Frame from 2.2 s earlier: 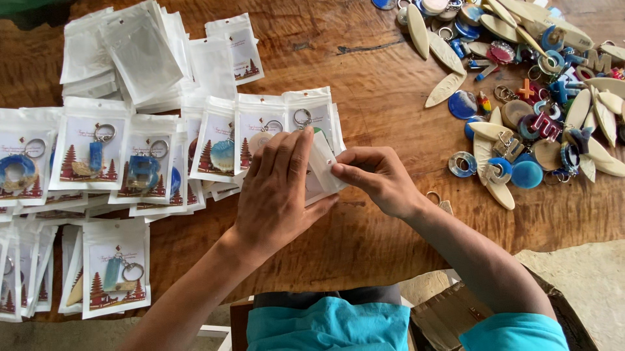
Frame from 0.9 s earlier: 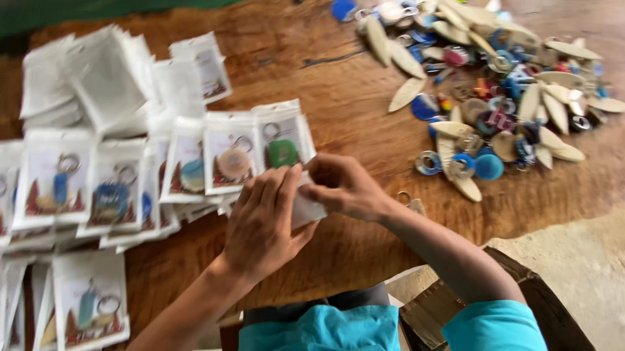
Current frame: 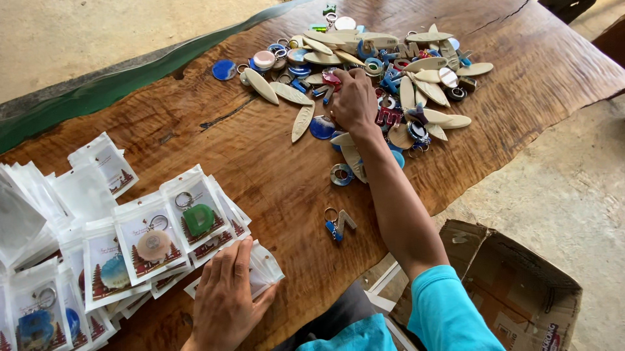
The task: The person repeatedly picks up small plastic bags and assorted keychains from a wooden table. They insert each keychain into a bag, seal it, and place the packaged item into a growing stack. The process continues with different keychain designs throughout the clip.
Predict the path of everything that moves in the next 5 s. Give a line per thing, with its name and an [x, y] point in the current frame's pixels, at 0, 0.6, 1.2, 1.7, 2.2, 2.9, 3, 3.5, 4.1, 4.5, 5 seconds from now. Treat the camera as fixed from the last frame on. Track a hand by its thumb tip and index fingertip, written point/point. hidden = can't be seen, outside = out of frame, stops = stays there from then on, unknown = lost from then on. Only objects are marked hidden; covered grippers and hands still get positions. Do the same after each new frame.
white zip bag with printed card: [250, 273] [246, 270] [246, 273] [197, 264] [200, 258] [208, 258] [208, 257] [208, 259] [210, 261] [212, 266] [216, 272]
red and clear resin keychain: [332, 77] [331, 78] [331, 65] [235, 151] [209, 242] [211, 252] [207, 251] [208, 254] [204, 259] [208, 265] [211, 282]
left hand: [278, 280]/[248, 238] [274, 280]/[246, 238] [272, 278]/[239, 236] [231, 265]/[175, 231] [231, 262]/[173, 229] [239, 266]/[183, 229] [239, 264]/[182, 229] [240, 265]/[185, 228] [243, 265]/[187, 231] [248, 269]/[197, 234] [258, 282]/[207, 243]
right hand: [338, 93]/[336, 70] [341, 79]/[333, 73] [342, 66]/[336, 67] [245, 147]/[242, 142] [215, 239]/[211, 221] [223, 250]/[210, 232] [221, 250]/[218, 231] [223, 246]/[214, 234] [223, 254]/[218, 241] [219, 254]/[220, 241] [220, 269]/[226, 270]

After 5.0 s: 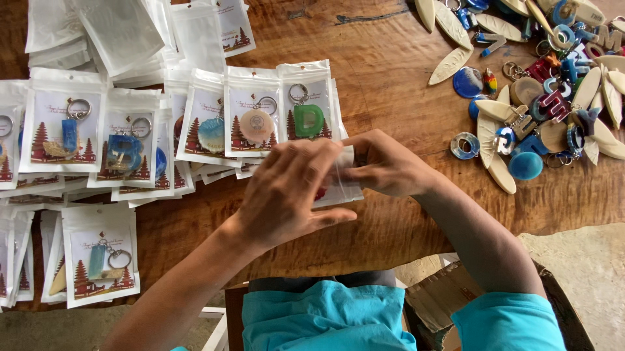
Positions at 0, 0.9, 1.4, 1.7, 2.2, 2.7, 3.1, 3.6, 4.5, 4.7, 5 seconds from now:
white zip bag with printed card: [324, 179] [328, 150] [334, 149] [335, 148] [332, 150] [319, 128] [329, 146] [322, 182] [325, 173] stops
red and clear resin keychain: [319, 187] [310, 156] [315, 154] [318, 151] [307, 151] [295, 139] [312, 162] [316, 199] [322, 191] stops
left hand: [356, 209]/[337, 145] [321, 164]/[311, 122] [323, 176]/[306, 107] [314, 175]/[309, 109] [327, 174]/[317, 115] [312, 155]/[304, 120] [289, 138]/[296, 122] [318, 156]/[323, 152] [312, 153]/[314, 150] stops
right hand: [333, 179]/[329, 181] [331, 153]/[335, 147] [335, 155]/[342, 150] [336, 157]/[341, 150] [322, 164]/[342, 161] [371, 118]/[354, 120] [343, 126]/[355, 148] [324, 178]/[340, 185] [324, 167]/[325, 166] stops

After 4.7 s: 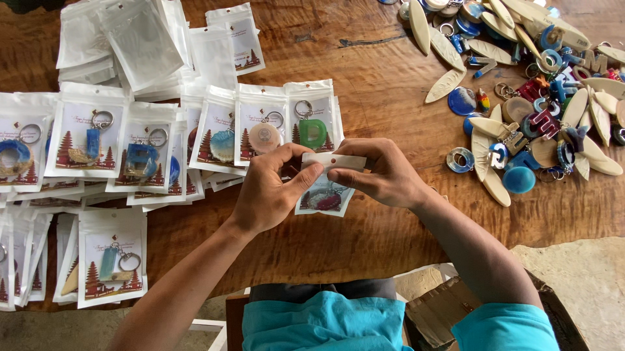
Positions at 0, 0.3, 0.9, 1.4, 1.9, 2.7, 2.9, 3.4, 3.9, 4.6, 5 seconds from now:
white zip bag with printed card: [328, 183] [329, 183] [325, 189] [321, 183] [321, 180] [321, 179] [320, 178] [315, 171] [175, 213] [92, 255] [91, 247]
red and clear resin keychain: [325, 200] [326, 200] [323, 205] [319, 199] [318, 195] [319, 193] [319, 194] [309, 189] [174, 232] [107, 270] [93, 262]
left hand: [318, 165]/[319, 162] [318, 166]/[320, 162] [314, 164]/[314, 166] [304, 159]/[307, 159] [298, 154]/[302, 155] [297, 153]/[301, 153] [298, 155]/[302, 154] [296, 146]/[296, 143] [164, 178]/[162, 173] [87, 212]/[52, 195] [173, 109]/[153, 87]
right hand: [328, 177]/[328, 175] [330, 176]/[329, 176] [328, 173]/[332, 176] [334, 168]/[338, 171] [339, 165]/[342, 167] [339, 163]/[345, 168] [337, 165]/[342, 169] [334, 191]/[339, 195] [348, 169]/[338, 166] stops

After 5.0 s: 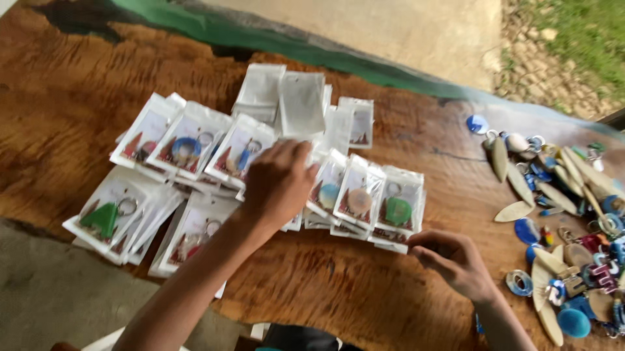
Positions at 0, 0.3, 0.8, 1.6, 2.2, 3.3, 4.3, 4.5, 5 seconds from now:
white zip bag with printed card: [357, 122] [357, 122] [352, 128] [430, 126] [416, 254] [396, 257] [394, 276] [396, 280] [398, 282]
left hand: [314, 160]/[311, 142] [384, 125]/[376, 109] [375, 121]/[358, 89] [456, 124]/[437, 84] [403, 274]/[442, 228] [411, 278]/[414, 229] [411, 299]/[415, 248] [413, 301]/[416, 251] [415, 302]/[417, 252]
right hand: [417, 251]/[407, 243] [416, 249]/[408, 248] [419, 252]/[412, 252] [435, 241]/[426, 231] [426, 241]/[420, 244] [411, 250]/[411, 252] [620, 224]/outside [612, 233]/outside [604, 223]/[621, 211]

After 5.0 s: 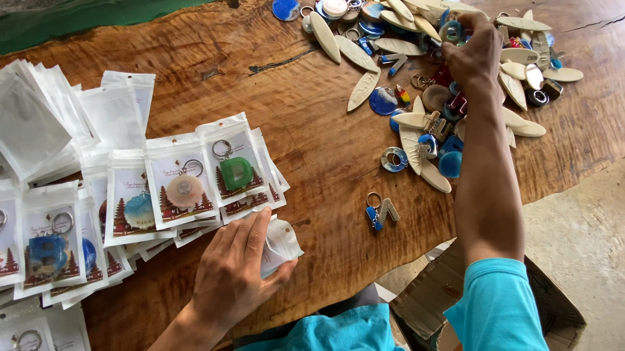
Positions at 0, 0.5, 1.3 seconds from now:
white zip bag with printed card: [273, 246] [251, 240] [236, 227]
blue and cream ring-shaped keychain: [452, 33] [356, 50] [254, 201]
left hand: [297, 256]/[265, 211] [278, 245]/[238, 203] [261, 230]/[214, 193]
right hand: [447, 46]/[453, 26] [379, 51]/[359, 45] [269, 194]/[254, 178]

